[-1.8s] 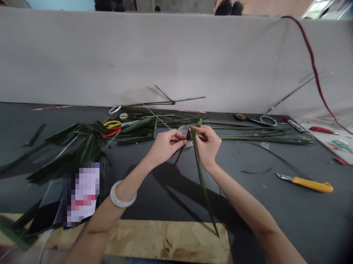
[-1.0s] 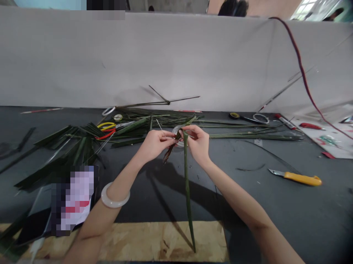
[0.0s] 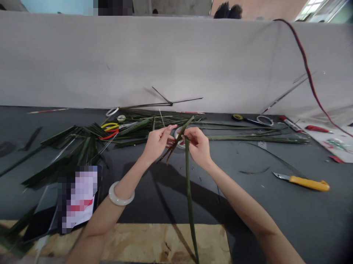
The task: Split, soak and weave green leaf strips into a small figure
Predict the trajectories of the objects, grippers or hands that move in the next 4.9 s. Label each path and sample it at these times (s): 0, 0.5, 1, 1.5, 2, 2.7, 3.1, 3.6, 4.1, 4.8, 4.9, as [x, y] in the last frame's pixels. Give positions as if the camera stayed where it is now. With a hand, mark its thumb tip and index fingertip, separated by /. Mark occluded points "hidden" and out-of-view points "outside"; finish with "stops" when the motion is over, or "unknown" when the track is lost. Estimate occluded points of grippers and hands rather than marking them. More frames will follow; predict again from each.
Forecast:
folded green leaf figure: [185, 137] [182, 141] [187, 140] [193, 137] [195, 136] [189, 141] [187, 143] [183, 143] [177, 137] [173, 133] [170, 131]
thin metal wire: [163, 120] [149, 119] [164, 120] [180, 118] [175, 122] [170, 122] [167, 123] [166, 126] [158, 123] [148, 117] [144, 115]
long green leaf strip: hidden hidden hidden hidden hidden hidden hidden hidden [228, 128] [294, 62] [294, 70]
left hand: [173, 125]/[177, 127] [166, 118]/[174, 129] [175, 132]/[175, 126] [182, 145]/[184, 149] [182, 145]/[182, 146] [179, 134]/[179, 140] [178, 135]/[176, 142] [172, 133]/[172, 139] [164, 126]/[167, 132] [155, 120]/[159, 126] [150, 117]/[155, 124]
right hand: [184, 139]/[184, 137] [181, 142]/[172, 142] [180, 139]/[177, 138] [186, 133]/[185, 131] [186, 132]/[185, 131] [179, 139]/[177, 134] [176, 143]/[173, 135] [185, 146]/[184, 118] [215, 130]/[215, 129] [299, 61]/[309, 55] [299, 69]/[309, 62]

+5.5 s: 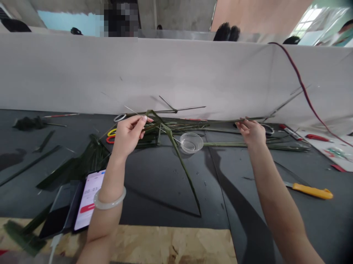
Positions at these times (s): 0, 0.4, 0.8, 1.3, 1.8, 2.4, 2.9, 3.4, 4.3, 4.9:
folded green leaf figure: [167, 129] [169, 135] [182, 144] [191, 146] [187, 140] [176, 139] [178, 140] [184, 143] [207, 172] [203, 163]
thin metal wire: [145, 117] [144, 120] [154, 123] [163, 127] [165, 127] [144, 118] [146, 120] [152, 123] [162, 134] [161, 132]
long green leaf strip: [237, 121] [216, 130] [203, 136] [201, 139] [201, 138] [201, 136] [205, 142] [201, 143] hidden hidden
left hand: [146, 117]/[152, 122] [150, 122]/[157, 127] [163, 128]/[169, 135] [172, 133]/[176, 139] [168, 128]/[172, 133] [154, 123]/[160, 127] [156, 124]/[163, 128] [161, 128]/[167, 133] [176, 149]/[183, 158] unknown
right hand: [241, 121]/[246, 119] [219, 129]/[222, 128] [205, 136]/[207, 137] [201, 139]/[205, 147] [195, 145]/[201, 154] [199, 138]/[203, 136] [205, 145]/[205, 140] [193, 140]/[194, 144] unknown

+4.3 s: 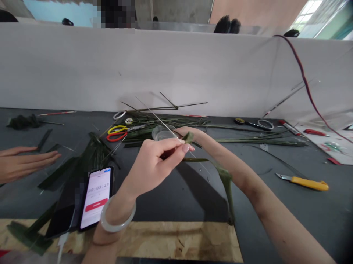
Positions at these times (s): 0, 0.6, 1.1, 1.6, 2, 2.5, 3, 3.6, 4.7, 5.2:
folded green leaf figure: [218, 169] [213, 160] [209, 154] [213, 126] [227, 115] [209, 138] [211, 138] [210, 144] stops
thin metal wire: [170, 131] [168, 128] [167, 126] [185, 117] [197, 118] [188, 129] [197, 132] [199, 134] [203, 135] [202, 130]

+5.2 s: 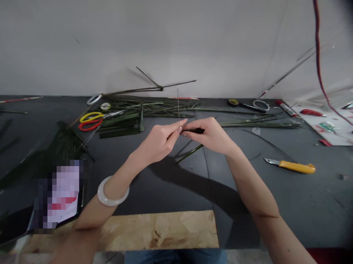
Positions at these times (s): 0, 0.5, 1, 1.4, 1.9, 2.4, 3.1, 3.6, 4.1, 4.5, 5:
folded green leaf figure: [189, 131] [187, 132] [185, 133] [186, 134] [187, 132] [183, 118] [181, 112] [178, 106] [179, 105] [181, 108] [184, 112]
thin metal wire: [179, 115] [173, 116] [182, 120] [184, 118] [175, 119] [166, 115] [165, 110] [167, 109] [168, 106] [171, 106] [177, 103]
left hand: [180, 129]/[187, 126] [180, 123]/[184, 122] [180, 138]/[182, 134] [182, 142]/[184, 134] [183, 139]/[184, 132] [179, 127]/[176, 124] [173, 121]/[169, 118] [172, 117]/[167, 115] [172, 118]/[168, 116] [173, 119]/[169, 116] [174, 121]/[172, 119]
right hand: [184, 133]/[178, 136] [186, 134]/[180, 135] [184, 136]/[181, 138] [185, 137]/[181, 139] [186, 134]/[181, 137] [188, 133]/[188, 135] [181, 139]/[179, 144] [179, 141]/[177, 146] [174, 143]/[173, 142] [200, 118]/[201, 113] [206, 120]/[202, 112]

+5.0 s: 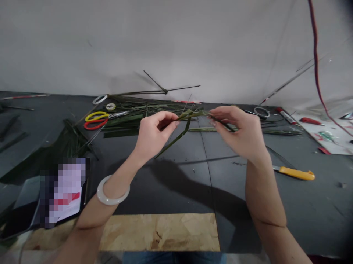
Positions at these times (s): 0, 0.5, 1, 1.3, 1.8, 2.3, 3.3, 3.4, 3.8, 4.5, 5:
folded green leaf figure: [191, 114] [193, 128] [191, 130] [189, 132] [188, 132] [189, 131] [186, 135] [187, 133] [192, 131] [185, 136] [186, 135]
thin metal wire: [185, 106] [193, 121] [194, 119] [188, 116] [197, 121] [189, 124] [170, 124] [171, 124] [188, 120] [159, 147] [174, 142]
left hand: [181, 123]/[179, 121] [193, 135]/[187, 133] [189, 132]/[184, 128] [185, 129]/[181, 124] [189, 133]/[188, 127] [189, 131]/[182, 128] [170, 125]/[170, 129] [173, 123]/[172, 127] [190, 122]/[194, 118] [182, 143]/[187, 138] [182, 141]/[186, 139]
right hand: [212, 123]/[208, 116] [194, 127]/[194, 130] [194, 131]/[195, 130] [193, 135]/[194, 134] [189, 137]/[192, 134] [189, 132]/[189, 133] [189, 134]/[188, 135] [190, 133]/[188, 135] [196, 132]/[194, 133] [188, 136]/[186, 137] [187, 135]/[186, 133]

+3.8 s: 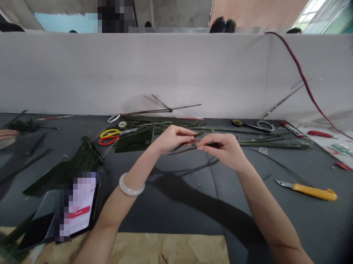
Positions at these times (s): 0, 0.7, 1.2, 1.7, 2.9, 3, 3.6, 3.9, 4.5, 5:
folded green leaf figure: [196, 146] [189, 151] [190, 150] [191, 148] [195, 152] [195, 151] [193, 146] [194, 146] [195, 131] [193, 128]
thin metal wire: [192, 136] [165, 161] [180, 156] [184, 153] [199, 147] [194, 144] [191, 149] [189, 151] [185, 127] [185, 125]
left hand: [194, 137]/[197, 134] [186, 157]/[192, 153] [187, 155]/[191, 154] [187, 153]/[191, 152] [185, 156]/[194, 157] [186, 155]/[194, 156] [191, 151]/[193, 149] [193, 151]/[194, 147] [189, 139]/[189, 136] [187, 136]/[186, 134]
right hand: [198, 147]/[197, 148] [192, 151]/[190, 152] [191, 150]/[190, 148] [201, 133]/[198, 140] [208, 131]/[207, 140] [200, 135]/[199, 144] [194, 146]/[191, 147] [194, 147]/[191, 146] [186, 154]/[188, 159] [196, 142]/[200, 146]

